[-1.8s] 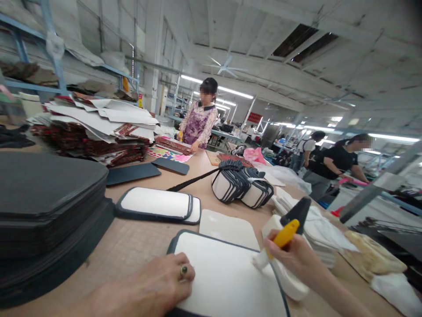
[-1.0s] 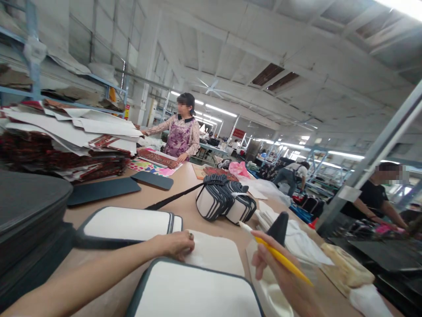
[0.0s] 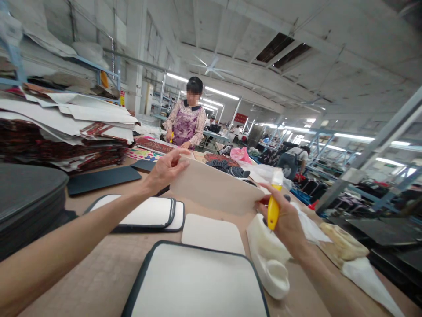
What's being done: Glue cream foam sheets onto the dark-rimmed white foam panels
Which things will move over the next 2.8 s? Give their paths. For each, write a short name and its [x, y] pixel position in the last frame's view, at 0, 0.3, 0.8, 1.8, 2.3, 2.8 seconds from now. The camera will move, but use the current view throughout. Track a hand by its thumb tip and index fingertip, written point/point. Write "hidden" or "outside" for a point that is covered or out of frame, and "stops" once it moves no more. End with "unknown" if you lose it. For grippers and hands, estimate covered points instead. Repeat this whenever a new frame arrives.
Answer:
yellow-handled glue brush: [274, 201] [326, 248] [292, 304] [282, 302] [283, 295] [282, 294]
cream foam sheet: [216, 188] [227, 236] [214, 307] [201, 296] [197, 286] [197, 284]
left hand: [189, 165]/[190, 160] [178, 194]/[181, 188] [152, 300]/[170, 271] [140, 314]/[168, 265] unknown
right hand: [259, 203]/[259, 186] [296, 235]/[296, 207] [269, 292]/[274, 260] [261, 291]/[266, 265] [264, 286]/[263, 263] [262, 285]/[261, 264]

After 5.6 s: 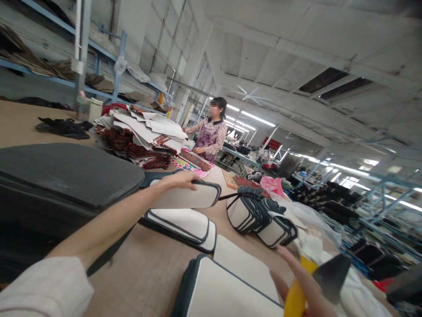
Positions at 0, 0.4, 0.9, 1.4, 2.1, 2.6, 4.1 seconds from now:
yellow-handled glue brush: hidden [285, 216] [248, 206] [245, 204] [274, 199] outside outside
dark-rimmed white foam panel: [183, 194] [208, 204] [198, 208] [204, 214] [215, 216] outside [241, 296]
left hand: [196, 191]/[199, 188] [226, 189]/[232, 181] [208, 191]/[207, 188] [212, 211]/[215, 195] [223, 199]/[227, 189] [214, 266]/[218, 256] [227, 249]/[232, 257]

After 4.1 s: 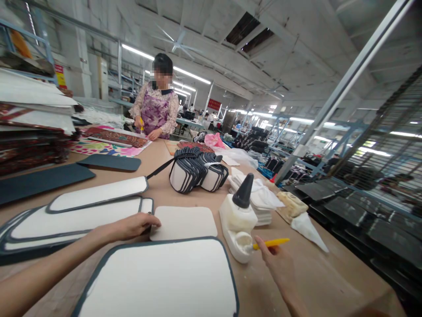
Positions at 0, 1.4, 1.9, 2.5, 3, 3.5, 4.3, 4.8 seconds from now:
yellow-handled glue brush: [266, 244] [177, 202] [187, 204] [204, 200] [232, 203] [200, 239] [257, 233] [214, 211]
left hand: [153, 229]/[162, 231] [143, 237]/[147, 242] [138, 239]/[148, 241] [140, 238]/[148, 241] [121, 242]/[145, 242] outside [117, 257]/[131, 262] [152, 244]/[154, 239]
right hand: [259, 237]/[260, 250] [174, 203]/[174, 205] [183, 207]/[183, 211] [197, 204]/[198, 208] [213, 204]/[217, 206] [190, 241]/[194, 249] [230, 238]/[229, 232] [207, 209]/[202, 211]

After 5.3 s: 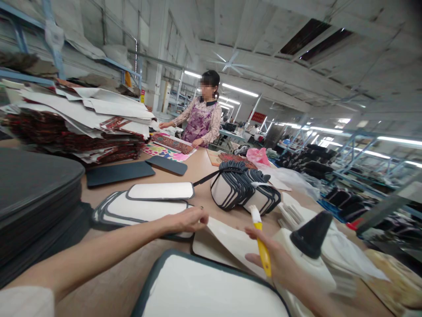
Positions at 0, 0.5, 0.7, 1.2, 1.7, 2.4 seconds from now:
yellow-handled glue brush: [261, 242] [311, 211] [361, 262] outside outside outside
cream foam sheet: [239, 247] [244, 197] [246, 240] outside outside outside
left hand: [201, 226]/[204, 228] [206, 164]/[207, 159] [191, 187]/[196, 177] outside/[179, 281] outside/[179, 280] outside/[177, 263]
right hand: [252, 253]/[246, 232] [284, 214]/[288, 193] [313, 251]/[314, 216] outside/[310, 282] outside/[300, 284] outside/[295, 280]

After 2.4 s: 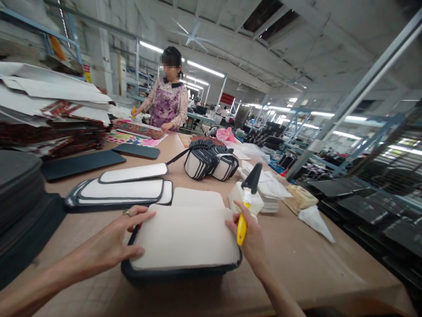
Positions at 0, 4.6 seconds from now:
yellow-handled glue brush: [243, 218] [225, 173]
cream foam sheet: [186, 236] [167, 215]
dark-rimmed white foam panel: [133, 173] [111, 149]
left hand: [140, 244]/[155, 213] [125, 126]/[130, 128]
right hand: [229, 221]/[234, 203] [206, 183]/[210, 162]

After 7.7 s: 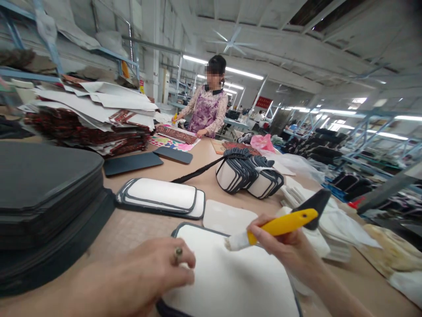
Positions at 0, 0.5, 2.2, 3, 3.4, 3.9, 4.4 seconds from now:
yellow-handled glue brush: [272, 229] [303, 256] [282, 215] [341, 241] [335, 290] [323, 284] [323, 290]
cream foam sheet: [229, 217] [229, 217] [239, 214] [257, 225] [247, 303] [241, 288] [239, 287]
left hand: [169, 268]/[195, 288] [150, 291]/[180, 308] [208, 204]/[212, 208] [202, 210]/[209, 187] [178, 265]/[192, 257] [173, 278]/[188, 259] [170, 289]/[189, 259]
right hand: [251, 226]/[251, 233] [273, 253]/[277, 263] [267, 219]/[262, 207] [310, 237]/[313, 210] [302, 279]/[305, 245] [288, 272]/[296, 242] [288, 275]/[297, 244]

